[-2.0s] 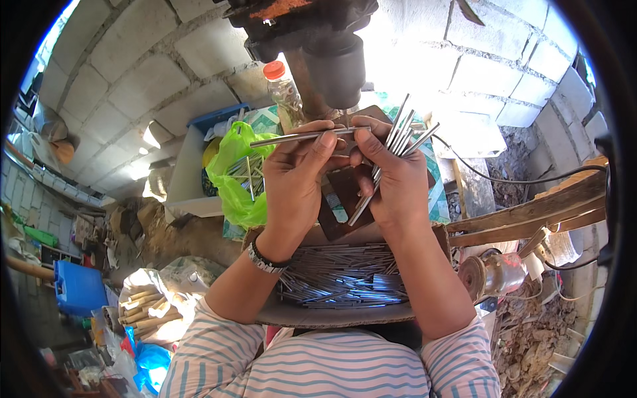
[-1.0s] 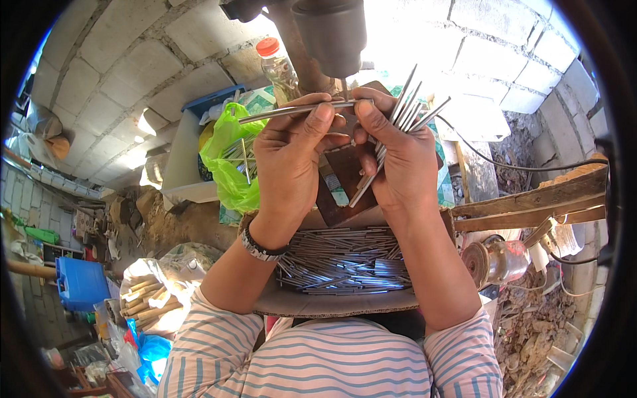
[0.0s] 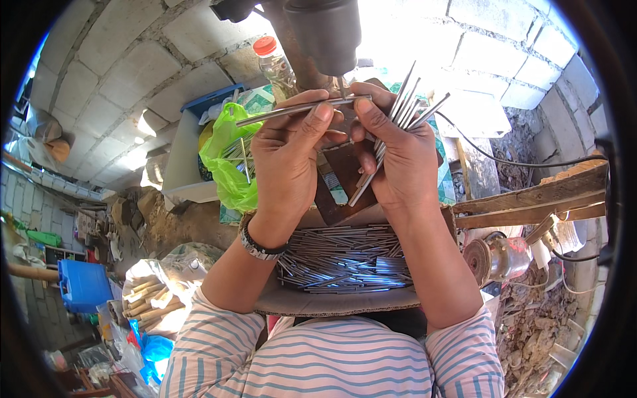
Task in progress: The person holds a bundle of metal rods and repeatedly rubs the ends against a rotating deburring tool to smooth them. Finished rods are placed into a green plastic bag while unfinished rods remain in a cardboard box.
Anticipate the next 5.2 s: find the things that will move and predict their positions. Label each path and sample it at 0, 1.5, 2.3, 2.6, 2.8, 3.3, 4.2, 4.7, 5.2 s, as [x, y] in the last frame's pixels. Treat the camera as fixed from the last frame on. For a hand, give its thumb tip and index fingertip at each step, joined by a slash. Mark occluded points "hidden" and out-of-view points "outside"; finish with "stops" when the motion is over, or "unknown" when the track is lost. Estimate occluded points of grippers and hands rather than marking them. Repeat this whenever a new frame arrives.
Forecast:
bundle of thin metal rods: [396, 130] [394, 131] [389, 142] [396, 153] stops
left hand: [322, 110]/[323, 93] [239, 118]/[238, 118] [342, 110]/[345, 109] [335, 108]/[342, 102] [333, 108]/[341, 94] [335, 108]/[342, 95] [334, 107]/[339, 92] [336, 105]/[342, 93] [340, 106]/[343, 95]
right hand: [362, 101]/[356, 92] [416, 87]/[384, 84] [403, 87]/[376, 94] [400, 90]/[379, 93] [403, 88]/[385, 89] [398, 94]/[382, 92] [398, 92]/[383, 91] [397, 93]/[384, 91] [389, 96]/[377, 87]

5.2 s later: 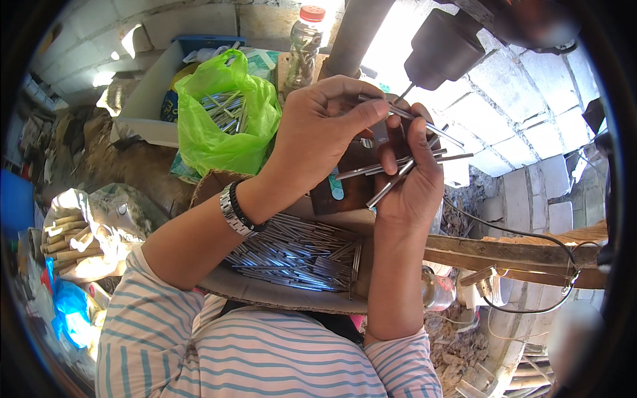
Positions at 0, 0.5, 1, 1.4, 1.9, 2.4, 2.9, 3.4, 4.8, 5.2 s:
bundle of thin metal rods: [400, 169] [402, 169] [401, 169] [402, 168] [402, 168] [401, 167] [400, 166] [402, 169] [403, 151] [412, 154]
right hand: [422, 120]/[410, 106] [425, 118]/[412, 108] [428, 122]/[418, 110] [427, 120]/[418, 110] [429, 119]/[418, 110] [430, 119]/[418, 110] [418, 120]/[412, 106] [439, 120]/[423, 108] [441, 127]/[418, 106] [446, 132]/[421, 111]

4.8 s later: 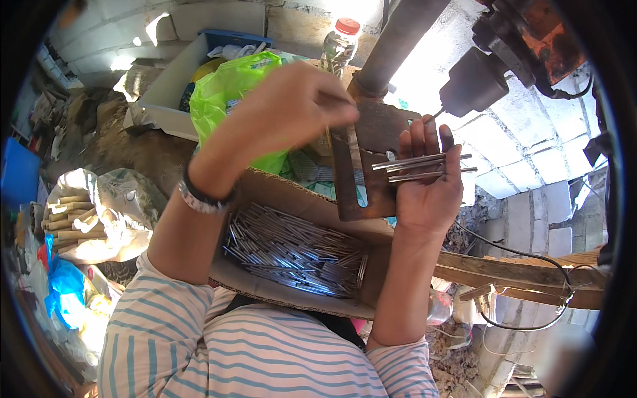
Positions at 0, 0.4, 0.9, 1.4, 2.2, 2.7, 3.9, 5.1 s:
bundle of thin metal rods: [422, 167] [429, 171] [432, 174] stops
thin silver metal rod: hidden [431, 147] [432, 135] [437, 137] stops
left hand: [343, 115]/[340, 108] [389, 141]/[390, 136] [407, 123]/[409, 113] [414, 124]/[418, 117] [413, 124]/[417, 116] [413, 125]/[417, 118] [411, 121]/[412, 114] [412, 125]/[414, 112]
right hand: [458, 148]/[440, 127] [463, 153]/[441, 131] [441, 137]/[431, 126] [448, 138]/[436, 129] [450, 138]/[438, 128] [451, 139]/[439, 130] [441, 140]/[436, 126] [442, 139]/[435, 126]

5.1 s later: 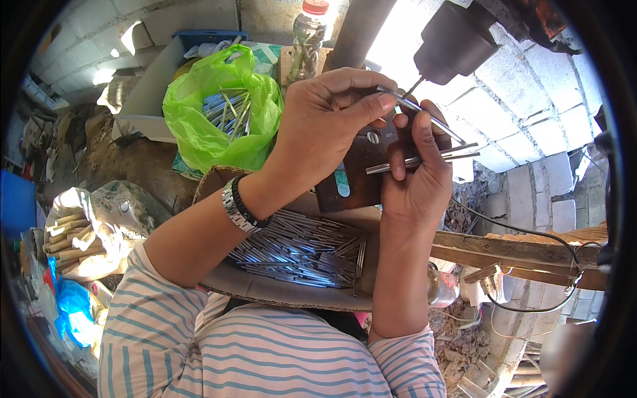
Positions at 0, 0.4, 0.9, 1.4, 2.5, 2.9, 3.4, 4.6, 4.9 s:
thin silver metal rod: [423, 112] [423, 113] [364, 66] hidden hidden hidden hidden hidden hidden
left hand: [390, 101]/[392, 87] [390, 103]/[392, 85] [319, 50]/[319, 44] [291, 76]/[287, 65] [393, 101]/[397, 95] [393, 100]/[396, 93] [398, 102]/[397, 92] [391, 99]/[394, 87] [390, 101]/[394, 87]
right hand: [428, 114]/[420, 101] [428, 115]/[420, 101] [457, 130]/[440, 111] [462, 133]/[435, 114] [430, 109]/[412, 103] [432, 108]/[412, 103] [433, 108]/[412, 103] [426, 112]/[414, 100] [425, 112]/[415, 100]

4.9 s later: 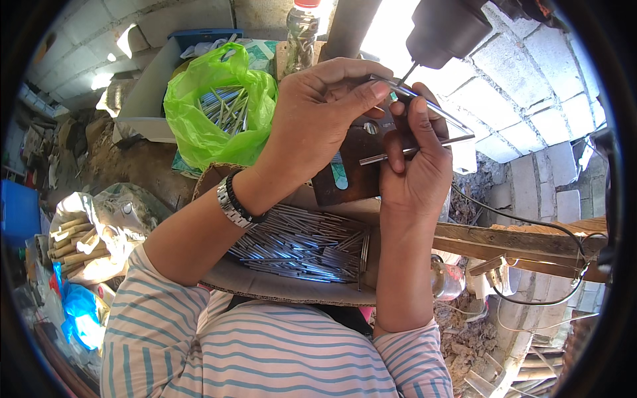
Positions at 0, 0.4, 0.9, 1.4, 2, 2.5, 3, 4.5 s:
thin silver metal rod: hidden hidden hidden hidden hidden hidden [417, 114] [428, 101]
left hand: [385, 89]/[389, 75] [385, 87]/[389, 74] [384, 89]/[388, 75] [384, 88]/[389, 77] [386, 91]/[389, 81] [224, 58]/[219, 53] [377, 108]/[377, 99] [386, 90]/[392, 82]
right hand: [423, 101]/[412, 88] [425, 100]/[414, 88] [427, 99]/[414, 90] [427, 100]/[412, 90] [413, 100]/[407, 85] [465, 127]/[441, 107] [458, 117]/[430, 100] [423, 102]/[421, 93]

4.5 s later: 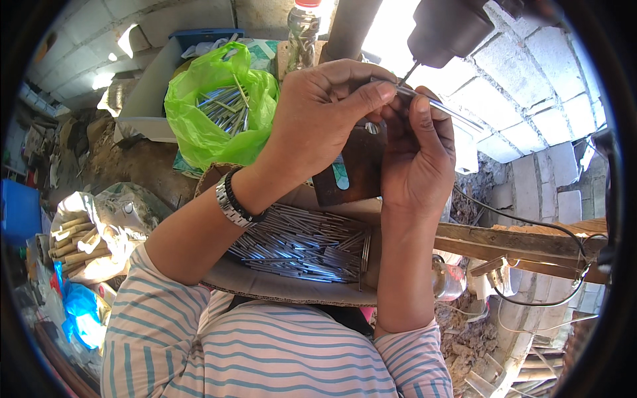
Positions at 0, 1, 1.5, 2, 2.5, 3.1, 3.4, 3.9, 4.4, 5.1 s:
left hand: [388, 90]/[393, 82] [389, 96]/[391, 81] [384, 90]/[390, 78] [386, 88]/[390, 82] [386, 86]/[391, 78] [386, 88]/[391, 76] [383, 87]/[385, 79] [385, 89]/[387, 70] stops

